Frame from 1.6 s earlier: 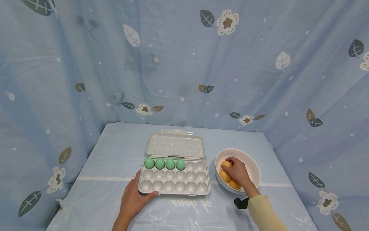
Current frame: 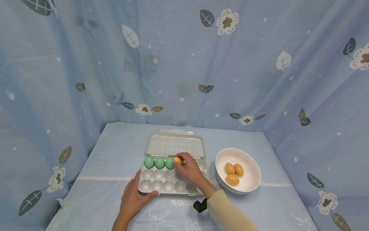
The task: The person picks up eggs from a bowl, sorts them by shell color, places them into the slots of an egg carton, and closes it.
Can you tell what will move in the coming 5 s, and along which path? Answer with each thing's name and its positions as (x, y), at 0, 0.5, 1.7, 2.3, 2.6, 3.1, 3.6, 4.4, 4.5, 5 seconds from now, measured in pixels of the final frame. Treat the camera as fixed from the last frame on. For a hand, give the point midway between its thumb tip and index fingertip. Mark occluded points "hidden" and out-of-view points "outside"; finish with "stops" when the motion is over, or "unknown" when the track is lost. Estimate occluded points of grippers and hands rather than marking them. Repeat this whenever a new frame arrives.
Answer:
yellow-brown egg: (178, 161) (155, 167) (147, 174) stops
yellow-brown egg: (229, 168) (229, 168) (229, 168) (229, 168) (229, 168) (227, 169) (226, 169) (221, 165) (221, 161) (213, 155)
right hand: (172, 160) (150, 166) (165, 160) (188, 152) (202, 151) (221, 156) (226, 162) (217, 163) (218, 160) (210, 153)

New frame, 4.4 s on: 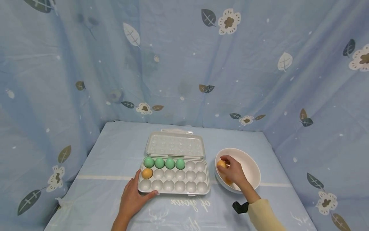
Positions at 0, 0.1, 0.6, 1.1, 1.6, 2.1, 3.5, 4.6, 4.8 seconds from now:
yellow-brown egg: (221, 165) (222, 161) (214, 155) (194, 159) (177, 164) (162, 169) (158, 173) stops
right hand: (218, 163) (218, 160) (210, 153) (189, 158) (172, 163) (157, 170) (178, 158) (221, 153) (227, 155)

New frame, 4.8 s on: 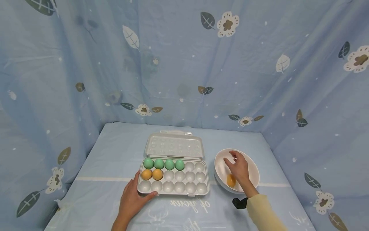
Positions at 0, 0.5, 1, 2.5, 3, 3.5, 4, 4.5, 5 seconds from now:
yellow-brown egg: hidden (235, 168) (236, 167) (203, 156) (187, 161) (173, 169) (169, 174) stops
right hand: (226, 156) (233, 166) (233, 166) (199, 154) (182, 160) (169, 168) (164, 175) (168, 168) (181, 157)

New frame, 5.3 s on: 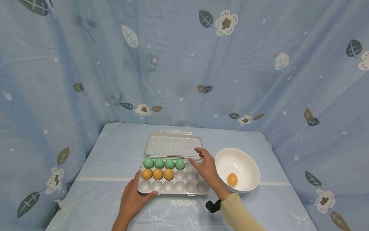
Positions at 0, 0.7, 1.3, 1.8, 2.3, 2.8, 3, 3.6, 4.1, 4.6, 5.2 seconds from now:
yellow-brown egg: (232, 180) (232, 180) (232, 180) (232, 180) (232, 179) (231, 176) (231, 173) (225, 161) (211, 156) (193, 161) (184, 171)
right hand: (191, 154) (214, 155) (229, 165) (234, 171) (231, 176) (228, 177) (228, 174) (222, 161) (208, 157) (190, 162) (181, 171)

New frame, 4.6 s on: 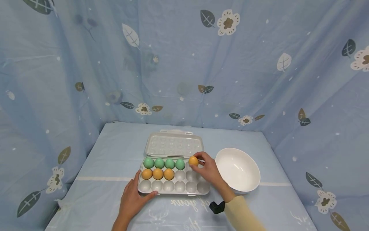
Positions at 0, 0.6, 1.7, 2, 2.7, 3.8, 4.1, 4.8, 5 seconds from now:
yellow-brown egg: (194, 161) (184, 171) (180, 175) stops
right hand: (190, 162) (181, 171) (189, 158) (193, 146) (199, 140) (198, 141) (200, 140) (206, 145) (207, 148)

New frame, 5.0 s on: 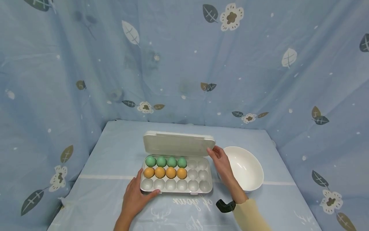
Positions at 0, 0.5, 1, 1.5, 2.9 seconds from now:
white plastic egg carton lid: (179, 144) (178, 157) (178, 162) (176, 170) (176, 172)
left hand: (148, 180) (148, 180) (144, 167) (165, 176) (177, 183)
right hand: (209, 147) (210, 161) (207, 166) (188, 178) (177, 183)

